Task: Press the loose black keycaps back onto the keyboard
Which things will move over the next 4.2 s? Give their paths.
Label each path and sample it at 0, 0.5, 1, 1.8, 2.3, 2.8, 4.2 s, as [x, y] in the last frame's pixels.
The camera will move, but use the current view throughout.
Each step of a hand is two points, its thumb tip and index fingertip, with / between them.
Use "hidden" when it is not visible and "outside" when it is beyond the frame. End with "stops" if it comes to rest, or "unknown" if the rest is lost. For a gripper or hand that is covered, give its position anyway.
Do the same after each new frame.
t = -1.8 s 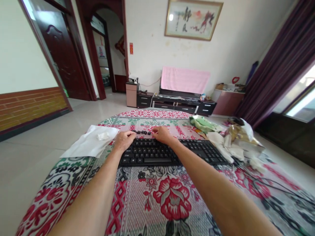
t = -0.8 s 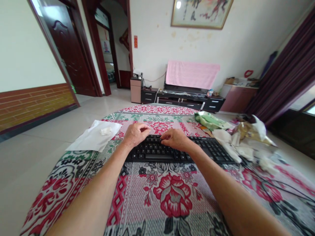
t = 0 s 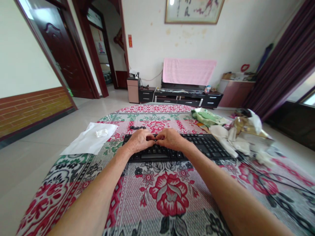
left hand: [153, 142]/[154, 142] [153, 142]/[155, 142] [153, 141]/[154, 143] [153, 140]/[154, 143] [152, 140]/[153, 143] [153, 141]/[153, 143] [134, 131]/[136, 132]
right hand: [158, 142]/[156, 143] [158, 142]/[156, 143] [158, 143]/[156, 143] [159, 143]/[157, 144] [159, 143]/[157, 145] [159, 143]/[157, 145] [145, 127]/[147, 129]

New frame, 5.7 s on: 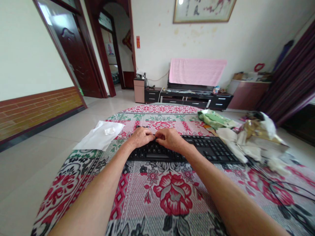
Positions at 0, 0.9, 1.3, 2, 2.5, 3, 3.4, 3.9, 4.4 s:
left hand: [153, 137]/[152, 141] [155, 140]/[153, 141] [154, 141]/[154, 142] [153, 141]/[154, 141] [153, 140]/[154, 141] [153, 140]/[154, 142] [150, 134]/[150, 136] [140, 130]/[141, 132] [140, 130]/[141, 132]
right hand: [159, 140]/[156, 139] [159, 142]/[156, 143] [158, 141]/[156, 144] [159, 141]/[159, 145] [160, 141]/[160, 146] [159, 140]/[160, 145] [158, 140]/[158, 144] [154, 129]/[151, 128] [149, 128]/[148, 128]

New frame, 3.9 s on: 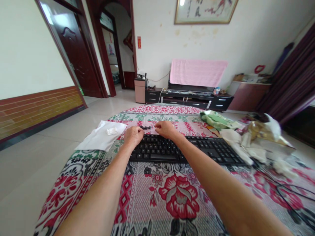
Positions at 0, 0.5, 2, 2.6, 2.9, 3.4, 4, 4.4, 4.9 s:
black keycap: [149, 128] [149, 128] [154, 142] [155, 142] [154, 142] [154, 142] [154, 142] [154, 142] hidden
left hand: [143, 131]/[144, 133] [143, 130]/[144, 133] [155, 142]/[153, 141] [153, 142]/[153, 141] [153, 142]/[153, 141] [153, 141]/[153, 141] [153, 141]/[152, 142] [152, 143]/[152, 142] [138, 130]/[138, 132]
right hand: [157, 129]/[154, 128] [151, 129]/[151, 129] [157, 143]/[154, 144] [158, 143]/[155, 144] [158, 143]/[155, 144] [158, 143]/[155, 144] [158, 142]/[155, 144] [158, 143]/[155, 145] [157, 134]/[154, 136]

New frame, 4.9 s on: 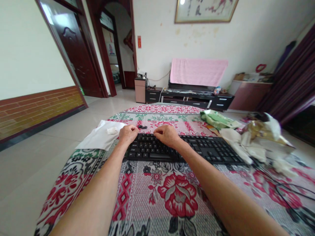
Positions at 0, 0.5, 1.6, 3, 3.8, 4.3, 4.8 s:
black keycap: [146, 127] [145, 127] [152, 135] [151, 137] stops
left hand: [137, 129]/[138, 131] [137, 129]/[138, 131] [150, 135]/[151, 136] [148, 136]/[150, 139] [147, 140]/[147, 141] stops
right hand: [156, 134]/[153, 136] [147, 128]/[146, 128] [156, 138]/[152, 136] [153, 140]/[151, 139] [152, 141]/[151, 143] [152, 141]/[151, 143] [154, 138]/[153, 141]

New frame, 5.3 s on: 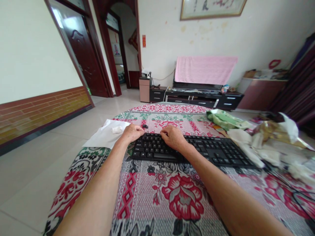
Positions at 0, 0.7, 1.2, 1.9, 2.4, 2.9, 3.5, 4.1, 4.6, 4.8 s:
black keycap: [146, 127] [146, 127] [147, 126] [155, 126] [164, 131] [172, 131] [167, 132] [151, 138] stops
left hand: [143, 132]/[144, 134] [143, 126]/[142, 126] [146, 128]/[149, 127] [154, 127]/[156, 125] [163, 135]/[167, 132] [166, 140]/[168, 140] [150, 127]/[151, 127] [148, 132]/[150, 132] [145, 135]/[145, 135] [147, 136]/[146, 136]
right hand: [163, 133]/[162, 136] [164, 132]/[163, 136] [164, 133]/[162, 136] [164, 132]/[161, 129] [164, 134]/[162, 131] [175, 133]/[171, 132] [170, 134]/[165, 133] [154, 142]/[150, 143] stops

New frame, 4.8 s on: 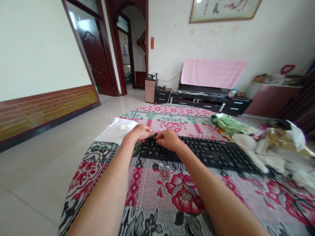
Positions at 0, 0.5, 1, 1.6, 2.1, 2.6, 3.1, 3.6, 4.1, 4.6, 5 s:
left hand: [153, 135]/[151, 135] [151, 136]/[152, 136] [156, 140]/[156, 134] [156, 140]/[155, 134] [157, 142]/[155, 134] [158, 137]/[158, 134] [159, 137]/[159, 137] [155, 137]/[154, 138] [151, 139]/[151, 140] stops
right hand: [158, 141]/[154, 140] [159, 142]/[155, 140] [158, 142]/[156, 141] [159, 140]/[156, 142] [158, 141]/[156, 141] [174, 133]/[171, 135] [170, 139]/[168, 141] [158, 138]/[154, 136] [155, 141]/[153, 140] stops

